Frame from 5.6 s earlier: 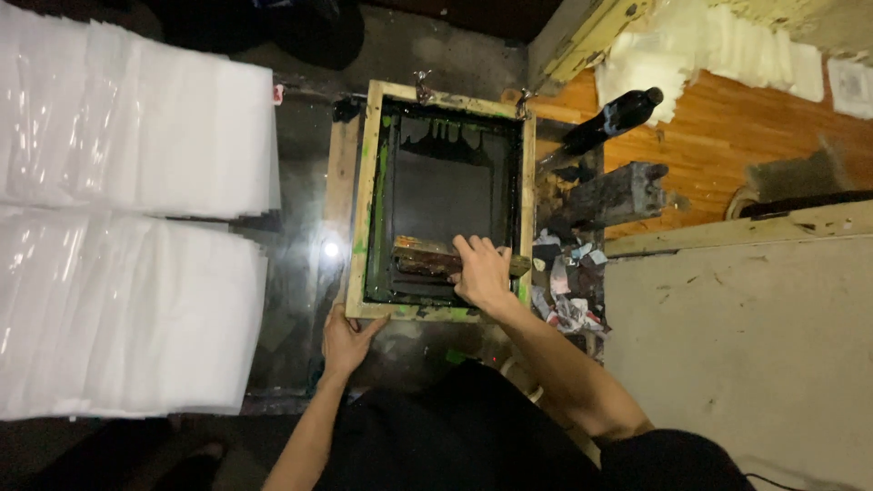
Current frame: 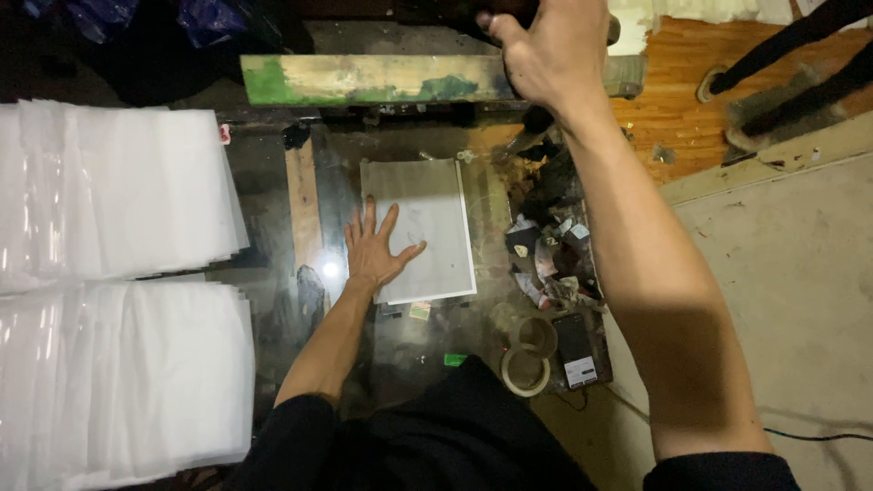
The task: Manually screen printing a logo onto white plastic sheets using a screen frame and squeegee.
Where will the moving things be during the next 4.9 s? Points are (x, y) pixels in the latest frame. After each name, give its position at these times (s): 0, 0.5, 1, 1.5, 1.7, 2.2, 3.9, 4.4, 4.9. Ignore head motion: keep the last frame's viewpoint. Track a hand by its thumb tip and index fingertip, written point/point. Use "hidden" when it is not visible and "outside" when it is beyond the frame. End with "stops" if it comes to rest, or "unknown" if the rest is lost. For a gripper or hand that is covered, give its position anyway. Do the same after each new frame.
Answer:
wooden squeegee: hidden (431, 188) (423, 206) (442, 285) (433, 265) (425, 222) hidden hidden hidden
white plastic sheet: (417, 229) hidden hidden hidden hidden hidden (90, 317) hidden hidden
white plastic sheet: hidden hidden hidden hidden hidden hidden (310, 350) (413, 231) (414, 235)
left hand: (419, 245)/(392, 206) (375, 342)/(357, 335) (372, 340)/(362, 332) (370, 334)/(350, 341) (366, 334)/(352, 332) (367, 337)/(354, 329) (356, 356)/(357, 329) (459, 251)/(450, 221) (458, 248)/(442, 219)

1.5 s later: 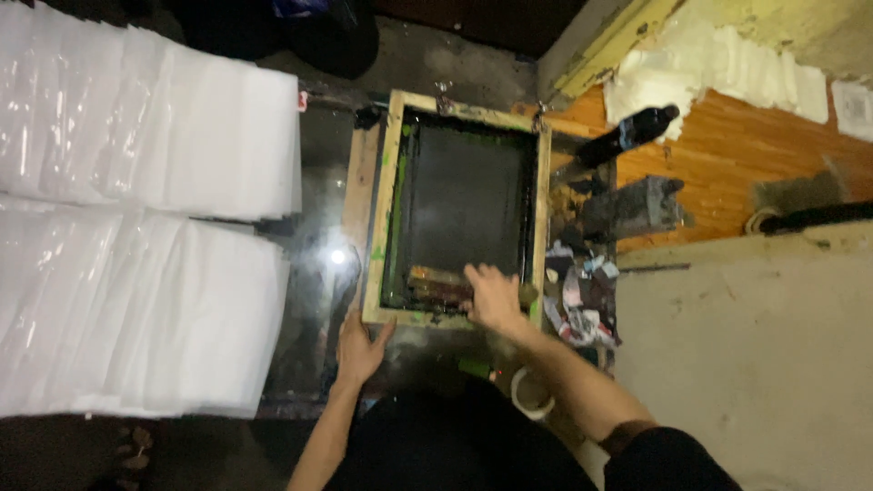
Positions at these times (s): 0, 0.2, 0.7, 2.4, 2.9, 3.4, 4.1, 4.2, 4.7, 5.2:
wooden squeegee: (469, 288) (465, 267) (467, 224) hidden hidden hidden (475, 154) (471, 190) (467, 295) (469, 163)
white plastic sheet: hidden hidden hidden (338, 322) (455, 231) (459, 234) hidden hidden hidden hidden
left hand: (396, 318)/(373, 322) (392, 318)/(377, 313) (392, 321)/(378, 311) (374, 338)/(380, 312) (492, 260)/(488, 230) (496, 256)/(485, 225) (400, 323)/(380, 319) (396, 325)/(378, 318) (395, 324)/(369, 327) (382, 316)/(376, 315)
right hand: (469, 307)/(469, 280) (464, 283)/(463, 256) (469, 242)/(462, 209) unknown

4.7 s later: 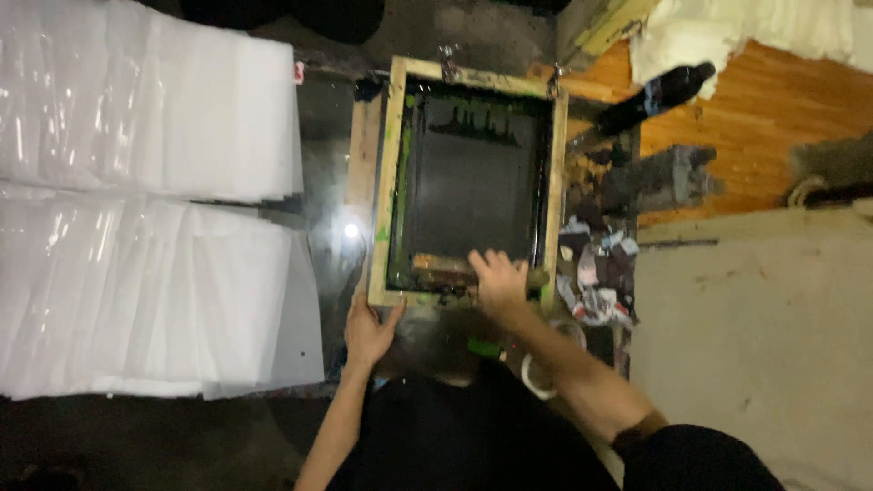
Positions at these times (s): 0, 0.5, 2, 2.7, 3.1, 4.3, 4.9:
wooden screen printing frame: (469, 187) (465, 196) (543, 23) (555, 61) (555, 50) (464, 193) (464, 197)
wooden squeegee: (477, 273) (479, 133) outside outside outside (474, 253) (473, 124)
white plastic sheet: hidden hidden (289, 315) (466, 210) (464, 207) hidden hidden
left hand: (404, 304)/(378, 306) (390, 296)/(385, 294) (337, 340)/(333, 307) (498, 251)/(496, 215) (499, 246)/(495, 209) (398, 309)/(374, 286) (397, 301)/(380, 289)
right hand: (474, 285)/(472, 263) (477, 142)/(473, 116) outside (626, 2)/outside outside (466, 274)/(468, 243) (468, 148)/(465, 111)

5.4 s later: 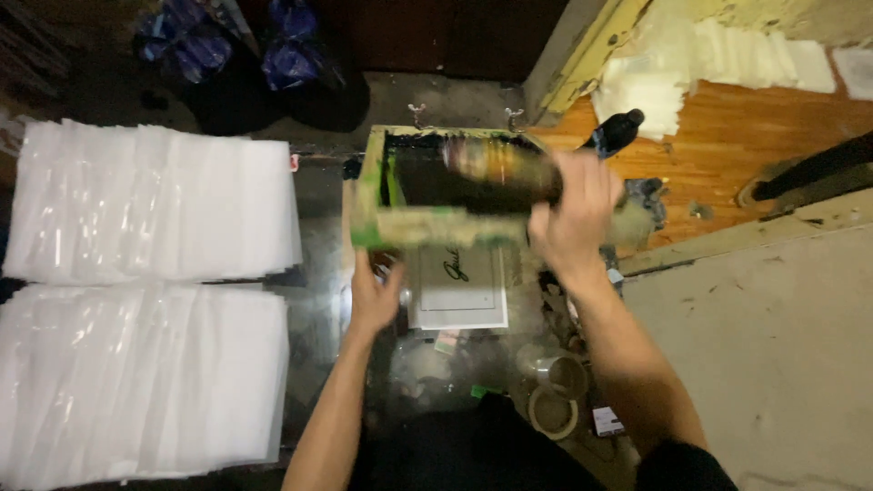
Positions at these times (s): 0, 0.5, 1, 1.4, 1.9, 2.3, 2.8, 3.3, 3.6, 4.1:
wooden screen printing frame: (477, 198) (517, 107) (500, 97) (508, 107) (499, 114) (482, 157) (458, 242) (454, 237) (455, 243) (463, 236)
wooden squeegee: (525, 169) (559, 24) (560, 9) (562, 31) (544, 31) (531, 85) (452, 165) (470, 296) (459, 235) (481, 295)
white plastic sheet: (456, 280) (357, 279) (84, 322) (84, 322) hidden hidden hidden hidden hidden hidden
white plastic sheet: hidden hidden (266, 379) (434, 282) (453, 255) (137, 322) stops
left hand: (399, 272)/(388, 259) (305, 321)/(306, 331) (314, 412)/(307, 371) (481, 309)/(469, 277) (496, 285)/(487, 253) (468, 279)/(451, 254) (418, 356)/(399, 341) (412, 355)/(379, 348) (409, 356)/(376, 343) (407, 339)/(385, 331)
right hand: (547, 205)/(550, 170) (568, 66)/(579, 3) (568, 35)/outside (546, 56)/(575, 8) (540, 58)/(562, 12) (553, 133)/(561, 86) (452, 189)/(454, 158) (471, 316)/(466, 288) (462, 257)/(454, 225) (485, 303)/(474, 277)

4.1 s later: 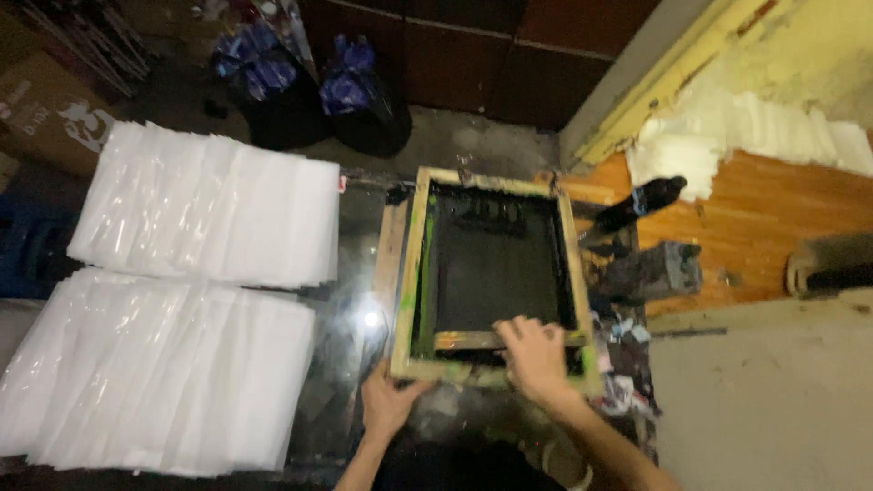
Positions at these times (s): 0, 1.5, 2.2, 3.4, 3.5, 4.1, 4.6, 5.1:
wooden screen printing frame: (494, 280) (546, 171) (559, 158) (548, 168) (534, 193) (486, 281) stops
wooden squeegee: (505, 341) (597, 96) (586, 83) (611, 131) (584, 150) (498, 208) (493, 354) (492, 273)
white plastic sheet: hidden (285, 221) (394, 258) (485, 287) (487, 290) hidden hidden hidden
left hand: (428, 375)/(406, 364) (274, 211)/(254, 190) (415, 286)/(412, 256) (517, 335)/(507, 298) (514, 328)/(502, 295) (428, 387)/(399, 354) (425, 384)/(413, 372) (421, 387)/(397, 392)
right hand: (509, 349)/(500, 322) (600, 126)/(626, 91) (590, 108)/(621, 71) (583, 120)/(605, 105) unknown

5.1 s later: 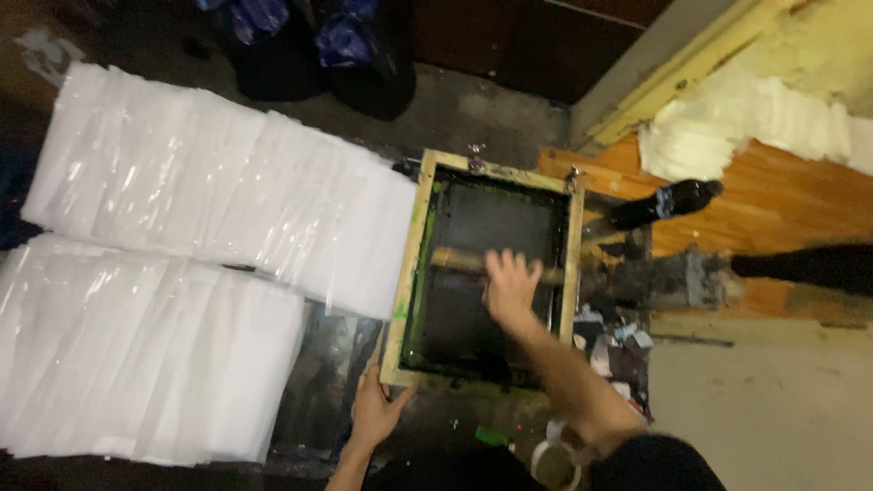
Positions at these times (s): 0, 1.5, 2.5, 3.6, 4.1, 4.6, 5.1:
wooden screen printing frame: (487, 276) (599, 213) (599, 195) (504, 274) (486, 270) (485, 283) (482, 274)
wooden squeegee: (496, 267) (670, 151) (676, 123) (530, 313) (494, 291) (511, 175) (512, 186)
white plastic sheet: hidden (477, 289) (252, 309) (252, 309) hidden hidden hidden
left hand: (415, 383)/(389, 386) (415, 331)/(414, 336) (460, 310)/(459, 285) (428, 372)/(408, 344) (415, 381)/(384, 348) (415, 380)/(393, 364) (407, 380)/(388, 355)
right hand: (491, 284)/(491, 254) (672, 191)/(712, 133) (667, 165)/(714, 107) (534, 331)/(536, 298) (487, 306)/(491, 277) (500, 194)/(508, 154) (641, 448)/(639, 435)

